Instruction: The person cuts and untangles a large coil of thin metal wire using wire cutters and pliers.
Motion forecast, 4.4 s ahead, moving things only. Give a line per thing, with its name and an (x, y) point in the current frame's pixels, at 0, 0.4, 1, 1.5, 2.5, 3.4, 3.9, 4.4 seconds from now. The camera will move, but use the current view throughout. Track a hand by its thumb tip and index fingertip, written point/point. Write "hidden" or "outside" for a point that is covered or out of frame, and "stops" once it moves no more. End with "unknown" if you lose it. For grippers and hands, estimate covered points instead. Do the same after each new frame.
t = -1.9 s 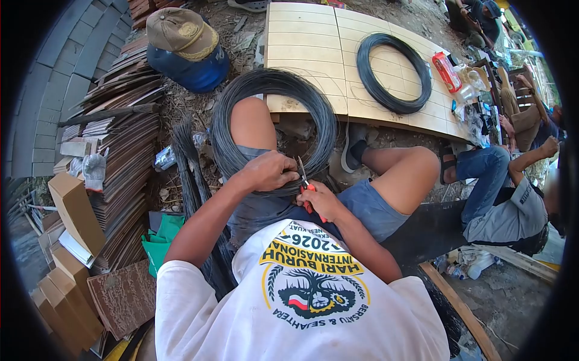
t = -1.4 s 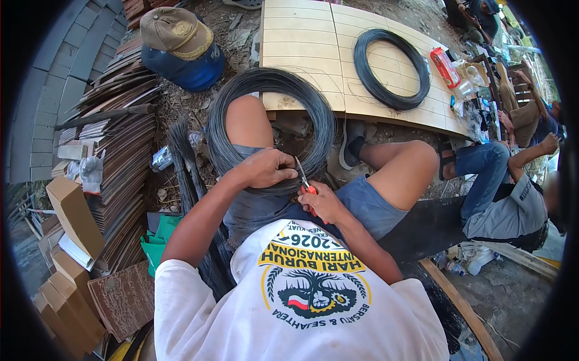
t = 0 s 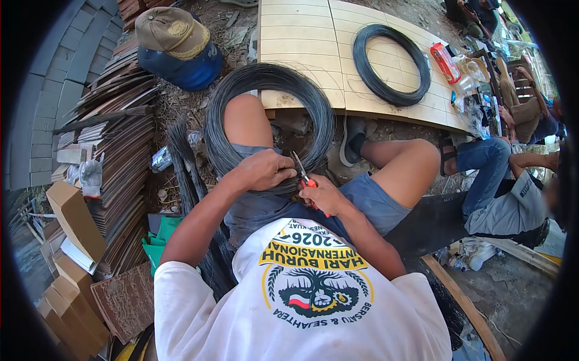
red-handled wire cutters: (308, 182) (308, 183) (308, 183) (307, 183) (308, 183) (311, 181) (315, 180) (319, 199)
right hand: (300, 192)/(304, 192) (300, 191)/(301, 191) (300, 194)/(304, 195) (302, 192)/(302, 193) (301, 195)/(301, 193) (305, 193)/(300, 191) (308, 196)/(307, 195) (315, 215)/(308, 207)

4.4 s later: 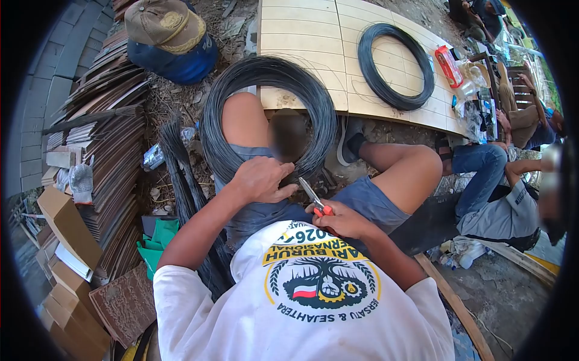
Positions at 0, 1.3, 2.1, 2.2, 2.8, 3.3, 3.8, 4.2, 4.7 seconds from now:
large coil of dark wire: (268, 121) (264, 122) (261, 130) (261, 130) (266, 128) (268, 127) (273, 131) (287, 108) (299, 87)
red-handled wire cutters: (319, 206) (354, 71) stops
left hand: (294, 189)/(284, 174) (297, 175)/(292, 161) (215, 172)/(219, 173) (215, 173)/(220, 173) (218, 179)/(218, 175) (222, 181)/(225, 175) (256, 195)/(259, 153) (281, 140)/(296, 115) (294, 112)/(288, 100)
right hand: (316, 222)/(308, 213) (274, 127)/(263, 132) (244, 183)/(268, 159) (244, 197)/(268, 158) (267, 197)/(265, 168) (270, 186)/(265, 169) (280, 182)/(270, 157) (311, 164)/(310, 126) (355, 156)/(360, 146)

